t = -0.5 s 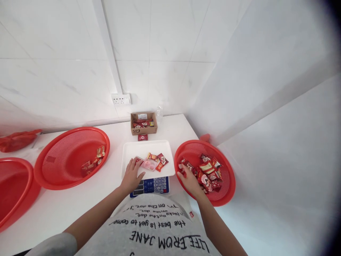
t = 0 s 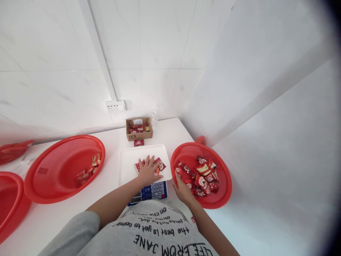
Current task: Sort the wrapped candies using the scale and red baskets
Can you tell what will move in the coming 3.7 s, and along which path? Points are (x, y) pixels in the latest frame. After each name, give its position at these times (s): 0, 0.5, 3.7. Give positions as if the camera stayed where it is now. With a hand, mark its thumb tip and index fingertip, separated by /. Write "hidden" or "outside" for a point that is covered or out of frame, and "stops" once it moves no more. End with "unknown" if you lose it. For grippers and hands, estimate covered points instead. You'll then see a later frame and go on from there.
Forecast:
small red wrapped candy: (139, 166) (138, 158) (139, 160)
dark red wrapped candy: (160, 165) (150, 171) (151, 170)
left hand: (162, 176)/(161, 162) (149, 180)/(152, 168) unknown

